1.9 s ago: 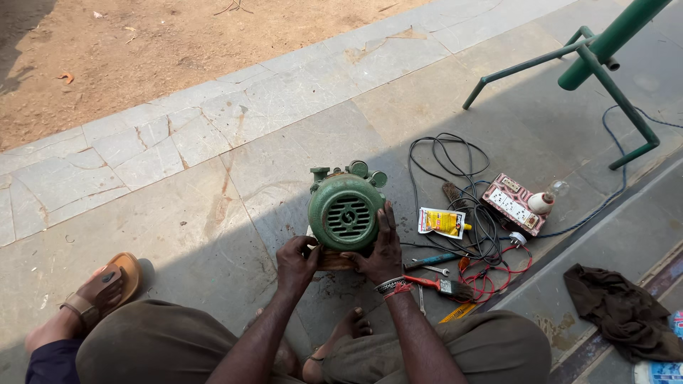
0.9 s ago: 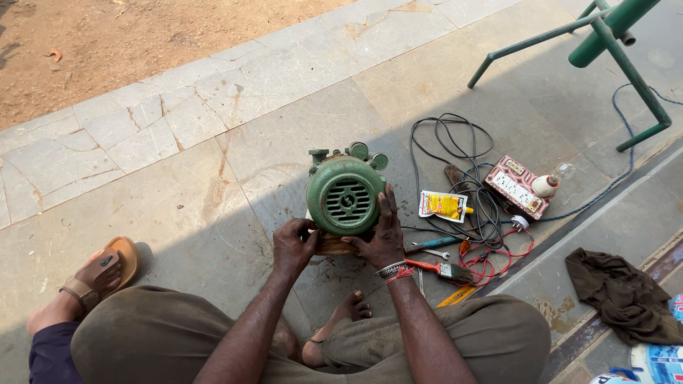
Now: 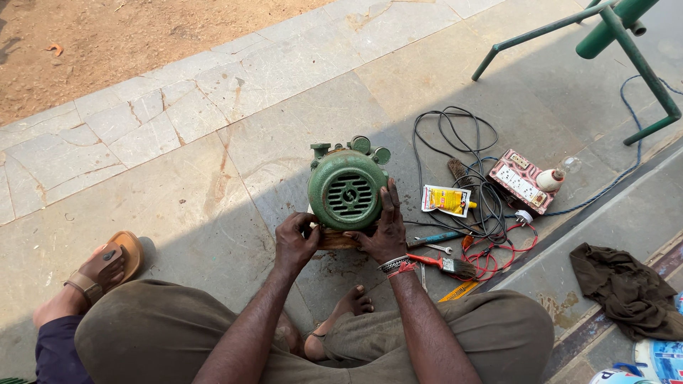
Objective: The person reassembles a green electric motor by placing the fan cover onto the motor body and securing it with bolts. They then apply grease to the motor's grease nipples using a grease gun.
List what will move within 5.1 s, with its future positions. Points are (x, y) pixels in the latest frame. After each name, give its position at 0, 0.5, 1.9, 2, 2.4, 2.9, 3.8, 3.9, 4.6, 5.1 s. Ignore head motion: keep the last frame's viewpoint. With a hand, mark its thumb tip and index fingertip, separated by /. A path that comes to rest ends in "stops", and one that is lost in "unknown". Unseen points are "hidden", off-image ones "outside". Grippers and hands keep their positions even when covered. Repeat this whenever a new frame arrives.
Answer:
small silver spanner: (423, 276) (423, 276) (423, 276) (423, 276) hidden hidden (394, 209) (394, 206) (418, 202) (400, 203)
left hand: (323, 221)/(319, 215) (324, 219)/(321, 215) (314, 234)/(311, 230) (313, 235)/(310, 232) (314, 241)/(310, 235) (313, 236)/(315, 228) (324, 233)/(302, 190) stops
right hand: (344, 237)/(382, 188) (346, 237)/(382, 190) (434, 272)/(432, 271) (429, 287)/(437, 288) (410, 273)/(415, 275) (402, 277)/(407, 271) (401, 203)/(406, 190) (397, 201)/(401, 190) (425, 202)/(422, 207) (391, 207)/(404, 190)

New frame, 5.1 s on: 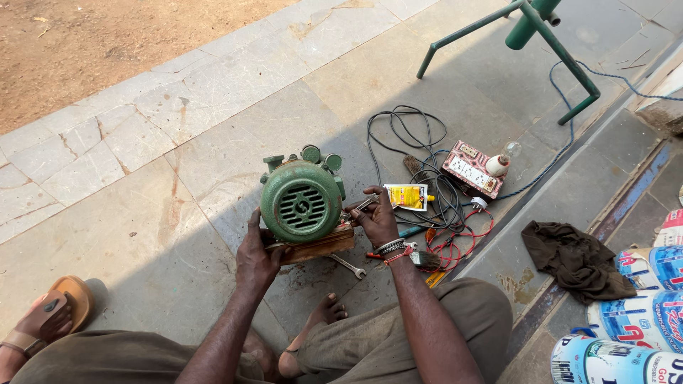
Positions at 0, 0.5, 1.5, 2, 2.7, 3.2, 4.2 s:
small silver spanner: (362, 205) (356, 210) (357, 213) (358, 212) (358, 222) (356, 210) (356, 215)
right hand: (353, 210)/(363, 191) (356, 201)/(355, 200) (361, 208)/(362, 208) (367, 207)/(367, 206) (360, 219)/(359, 217) (358, 207)/(359, 207) (361, 209)/(354, 209)

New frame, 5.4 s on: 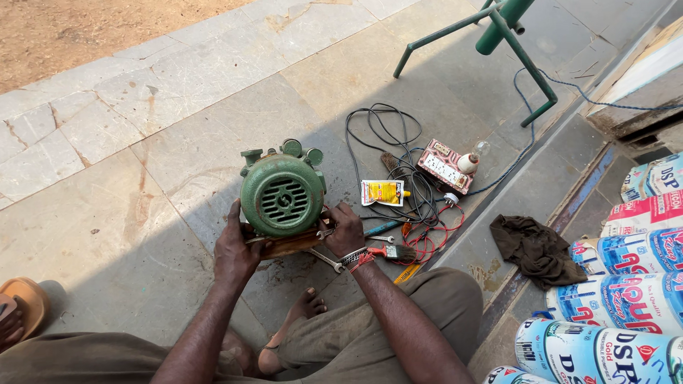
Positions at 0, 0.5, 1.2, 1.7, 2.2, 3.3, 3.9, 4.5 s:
small silver spanner: (327, 230) (324, 232) (322, 233) (339, 212) (327, 212) (331, 216) stops
right hand: (321, 221)/(326, 216) (320, 221)/(323, 214) (318, 222)/(320, 211) (337, 213)/(335, 206) (324, 217)/(322, 214) (330, 218)/(331, 217) stops

